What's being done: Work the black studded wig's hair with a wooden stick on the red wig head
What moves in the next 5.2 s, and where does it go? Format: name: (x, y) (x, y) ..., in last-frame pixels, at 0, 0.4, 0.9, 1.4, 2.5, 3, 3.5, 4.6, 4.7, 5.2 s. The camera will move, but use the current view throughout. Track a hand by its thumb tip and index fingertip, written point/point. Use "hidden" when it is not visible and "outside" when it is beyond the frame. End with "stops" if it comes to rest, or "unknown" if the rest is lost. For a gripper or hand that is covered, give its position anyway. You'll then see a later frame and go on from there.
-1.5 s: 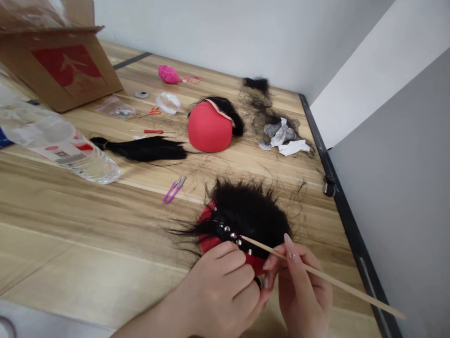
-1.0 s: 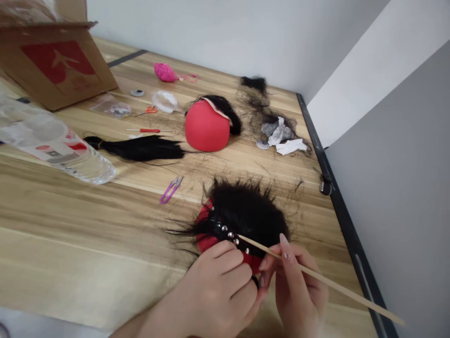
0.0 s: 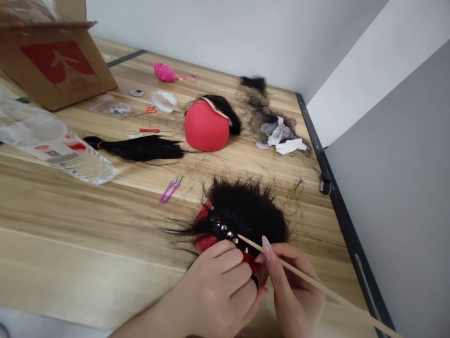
long wooden stick: (316, 284) (305, 285) (292, 284) (292, 284) (283, 280) (285, 282) (294, 281) (294, 280) (291, 280) (290, 280)
left hand: (261, 283)/(251, 296) (262, 285)/(251, 298) (263, 284)/(251, 295) (262, 285)/(250, 296) (261, 286)/(251, 295) (261, 285)/(251, 294) (264, 284)/(250, 294) (264, 289)/(248, 305) stops
right hand: (264, 254)/(263, 252) (262, 256)/(258, 253) (261, 261)/(256, 256) (260, 263)/(256, 256) (261, 260)/(255, 257) (261, 262)/(255, 257) (262, 257)/(257, 256) (263, 261)/(256, 253) (265, 261)/(257, 258) (264, 265)/(259, 256)

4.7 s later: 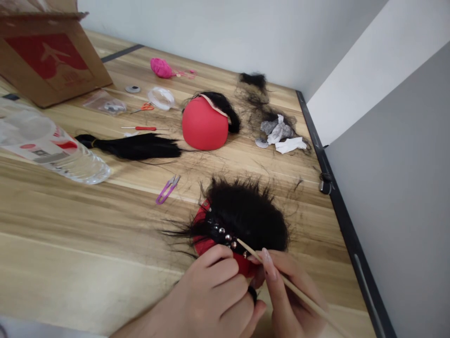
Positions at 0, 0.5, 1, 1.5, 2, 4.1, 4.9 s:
long wooden stick: (292, 286) (291, 287) (283, 288) (275, 289) (268, 286) hidden (281, 288)
left hand: (261, 294)/(246, 314) (259, 291)/(244, 313) (257, 290)/(245, 312) (250, 282)/(246, 316) (242, 274)/(238, 306) (242, 276)/(247, 296) (243, 274)/(248, 293)

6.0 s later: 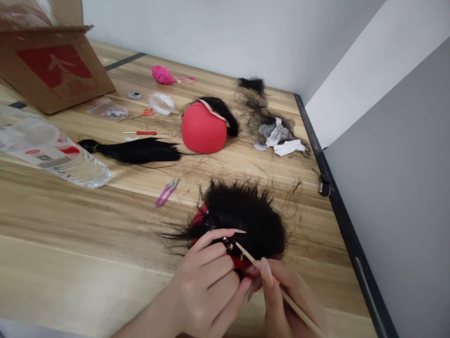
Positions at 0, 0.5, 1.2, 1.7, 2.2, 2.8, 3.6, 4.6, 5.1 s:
long wooden stick: (279, 290) (288, 289) (332, 294) (329, 287) (333, 294) (330, 294) (326, 281) (325, 288) (279, 294)
left hand: (240, 277)/(242, 296) (233, 262)/(228, 275) (233, 249)/(231, 267) (229, 259)/(226, 281) (235, 292)/(231, 329) (240, 283)/(236, 316) (247, 287)/(231, 316) (259, 316)/(240, 309) (245, 283)/(241, 297)
right hand: (261, 275)/(253, 271) (294, 302)/(259, 266) (327, 277)/(286, 273) (325, 273)/(287, 272) (301, 262)/(281, 273) (300, 271)/(279, 270) (299, 262)/(280, 262) (307, 301)/(288, 287) (245, 312)/(236, 290)

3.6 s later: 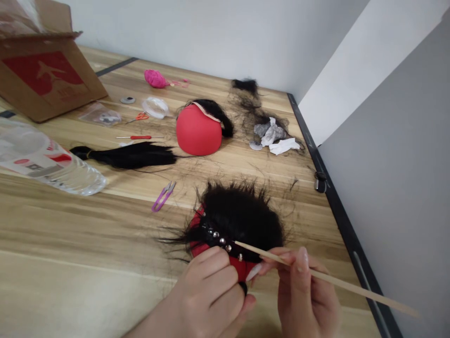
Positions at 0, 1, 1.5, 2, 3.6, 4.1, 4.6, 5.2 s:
long wooden stick: (323, 277) (321, 284) (277, 293) (275, 290) hidden (269, 293) stops
left hand: (246, 288)/(231, 319) (257, 316)/(240, 311) (243, 284)/(239, 298) (217, 316)/(224, 327) (242, 286)/(234, 300) (242, 287)/(240, 295) stops
right hand: (296, 260)/(278, 261) (305, 298)/(286, 285) (244, 313)/(234, 292) (251, 288)/(242, 277) unknown

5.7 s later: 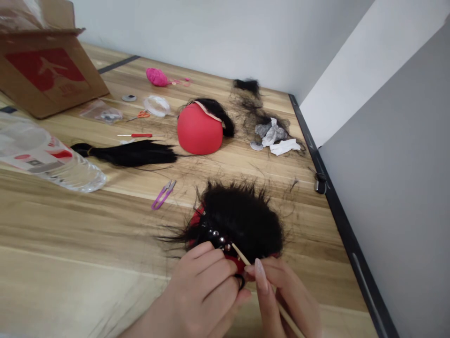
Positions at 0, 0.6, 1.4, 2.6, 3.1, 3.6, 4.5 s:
long wooden stick: (269, 291) (269, 292) (282, 298) (289, 300) (286, 298) (279, 296) (272, 295)
left hand: (243, 282)/(242, 294) (230, 256)/(230, 268) (230, 250)/(226, 269) stops
right hand: (259, 273)/(250, 280) (260, 275)/(248, 276) (264, 269)/(251, 279) (269, 268)/(254, 280) (266, 266)/(252, 282) (266, 268)/(253, 282) (256, 274)/(246, 278)

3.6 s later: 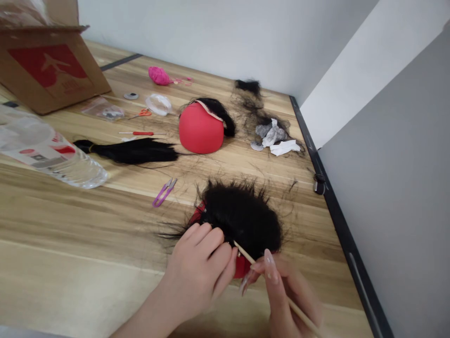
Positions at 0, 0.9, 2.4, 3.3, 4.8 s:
long wooden stick: (278, 290) (271, 289) (315, 287) (318, 283) (267, 286)
right hand: (266, 264)/(252, 277) (256, 270)/(245, 273) (283, 262)/(266, 261) (294, 264)/(271, 261) (252, 270)/(242, 275)

